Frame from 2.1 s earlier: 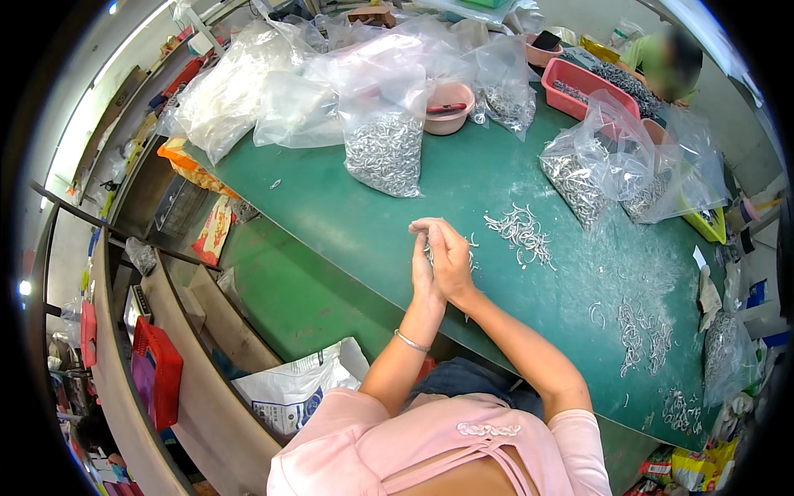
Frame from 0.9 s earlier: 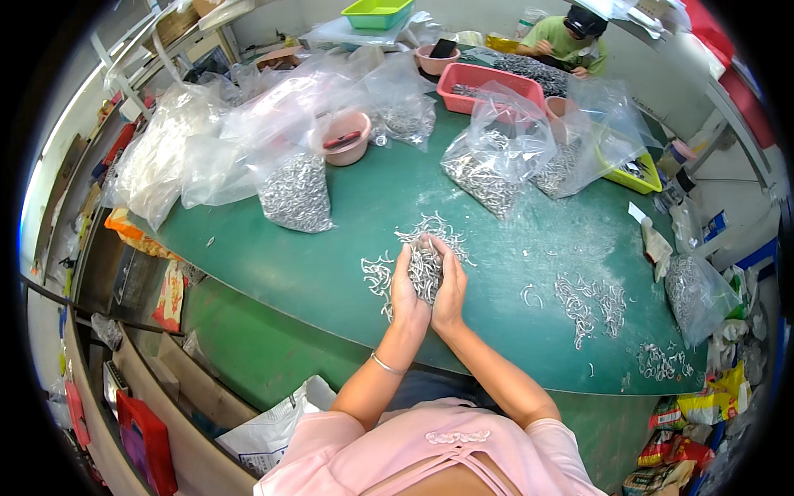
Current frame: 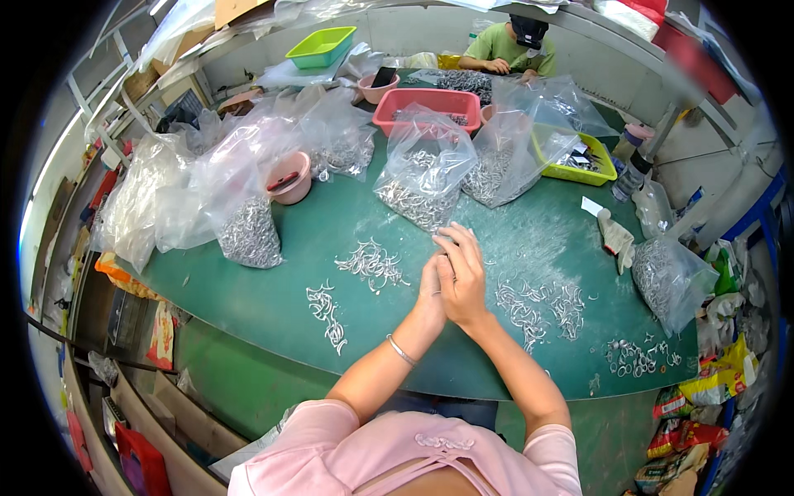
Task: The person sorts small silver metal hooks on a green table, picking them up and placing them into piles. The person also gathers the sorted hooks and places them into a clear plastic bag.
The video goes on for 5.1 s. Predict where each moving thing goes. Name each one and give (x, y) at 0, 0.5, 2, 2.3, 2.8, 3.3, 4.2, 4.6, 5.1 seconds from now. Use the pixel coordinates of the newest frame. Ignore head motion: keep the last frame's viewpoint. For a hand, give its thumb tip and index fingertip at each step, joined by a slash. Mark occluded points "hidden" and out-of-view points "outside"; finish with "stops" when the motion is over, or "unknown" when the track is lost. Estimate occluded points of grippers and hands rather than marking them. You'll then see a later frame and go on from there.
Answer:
large handful of silver hooks: (437, 247) (473, 209) hidden hidden hidden hidden hidden hidden hidden
small bunch of silver hooks: (326, 315) (326, 315) (326, 315) (326, 315) (326, 315) (330, 342) (339, 371) (343, 383) (348, 365)
left hand: (438, 248)/(455, 237) (463, 191)/(469, 183) (513, 101)/(519, 107) (442, 125)/(450, 111) (336, 376)/(352, 385) (358, 360)/(390, 372) (359, 368)/(373, 367) (359, 373)/(373, 381) (355, 350)/(369, 354)
right hand: (440, 258)/(437, 239) (558, 101)/(564, 95) (561, 131)/(554, 142) (579, 140)/(588, 133) (330, 299)/(321, 282) (343, 349)/(331, 330) (353, 409)/(337, 388) (356, 401)/(339, 385) (482, 323)/(483, 308)

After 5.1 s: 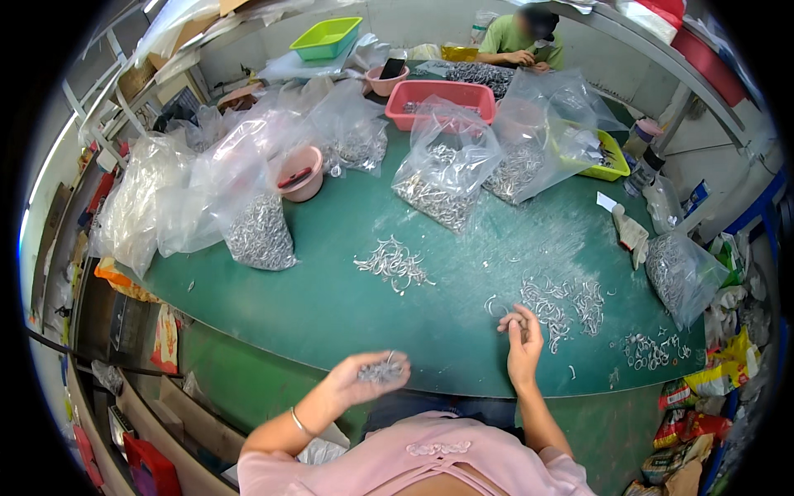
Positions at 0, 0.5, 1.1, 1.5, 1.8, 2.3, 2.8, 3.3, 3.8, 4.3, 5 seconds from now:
small bunch of silver hooks: (380, 371) (561, 97) hidden hidden hidden hidden hidden hidden hidden hidden hidden
bunch of silver hooks: (393, 263) (393, 263) (393, 263) (393, 263) (401, 267) (388, 286) (395, 289) (392, 301) (395, 314) (399, 335) (409, 380)
left hand: (383, 353)/(398, 357) (557, 82)/(570, 80) (515, 69)/(522, 63) (376, 238)/(379, 227) (393, 261)/(402, 252) (371, 274)/(377, 257) (372, 286)/(381, 266) (384, 315)/(376, 286) (406, 387)/(425, 395) (406, 364)/(442, 391) (415, 372)/(432, 377)
right hand: (512, 321)/(512, 306) (519, 331)/(520, 318) (513, 337)/(510, 327) (451, 288)/(453, 269) (406, 262)/(409, 242) (396, 283)/(391, 270) (404, 309)/(397, 270) (395, 313)/(393, 278) (395, 330)/(384, 307) (389, 344)/(377, 313) (418, 419)/(405, 406)

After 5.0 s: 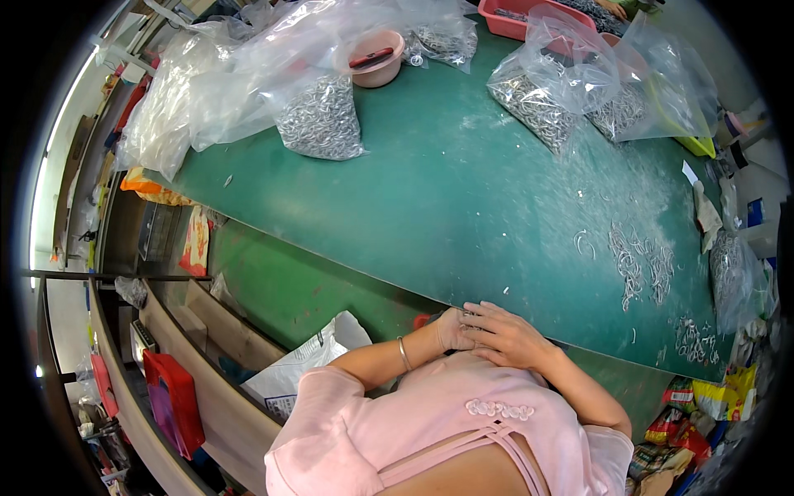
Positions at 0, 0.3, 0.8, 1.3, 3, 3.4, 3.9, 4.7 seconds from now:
bunch of silver hooks: (475, 306) (474, 325) (478, 338) (615, 334) hidden hidden hidden hidden
scattered pile of silver hooks: (640, 264) (640, 264) (640, 264) (640, 264) (640, 264) (640, 264) (640, 264) (594, 266)
clear plastic bag of thin hooks: (736, 275) (736, 275) (736, 275) (736, 275) (734, 268) (739, 242) (739, 275) (739, 275)
left hand: (478, 296)/(498, 306) (485, 306)/(499, 321) (484, 323)/(500, 329) (615, 311)/(628, 314) (744, 262)/(745, 264) (758, 208)/(757, 215) (617, 206)/(621, 186) (608, 212)/(624, 197)
right hand: (478, 352)/(467, 335) (481, 352)/(474, 343) (577, 329)/(573, 322) (720, 334)/(729, 339) (773, 277)/(768, 280) (780, 248)/(772, 249) (655, 274)/(678, 256) (611, 223)/(617, 204)

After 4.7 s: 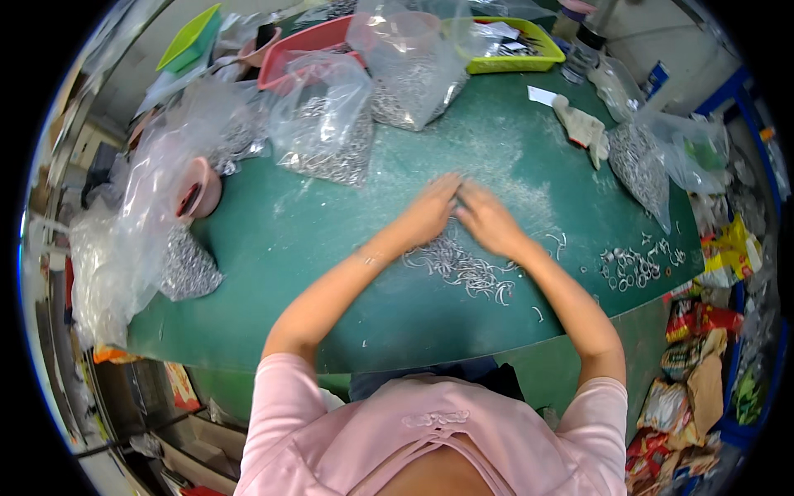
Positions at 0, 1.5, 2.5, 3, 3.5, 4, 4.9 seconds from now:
scattered pile of silver hooks: (462, 264) (424, 276) (422, 271) stops
phone in red case: (189, 198) (189, 198) (189, 198) (189, 198) (189, 198) (189, 198) (174, 177)
left hand: (451, 203)/(461, 176) (354, 263)/(355, 239) (373, 306)/(377, 286) (438, 323)/(458, 321) (434, 308)/(458, 305) (409, 301)/(416, 280) (167, 171)/(165, 178)
right hand: (460, 212)/(457, 187) (498, 260)/(499, 248) (485, 259)/(489, 259) (464, 243)/(469, 235) (461, 308)/(468, 300) (486, 275)/(491, 261) (461, 286)/(462, 279)

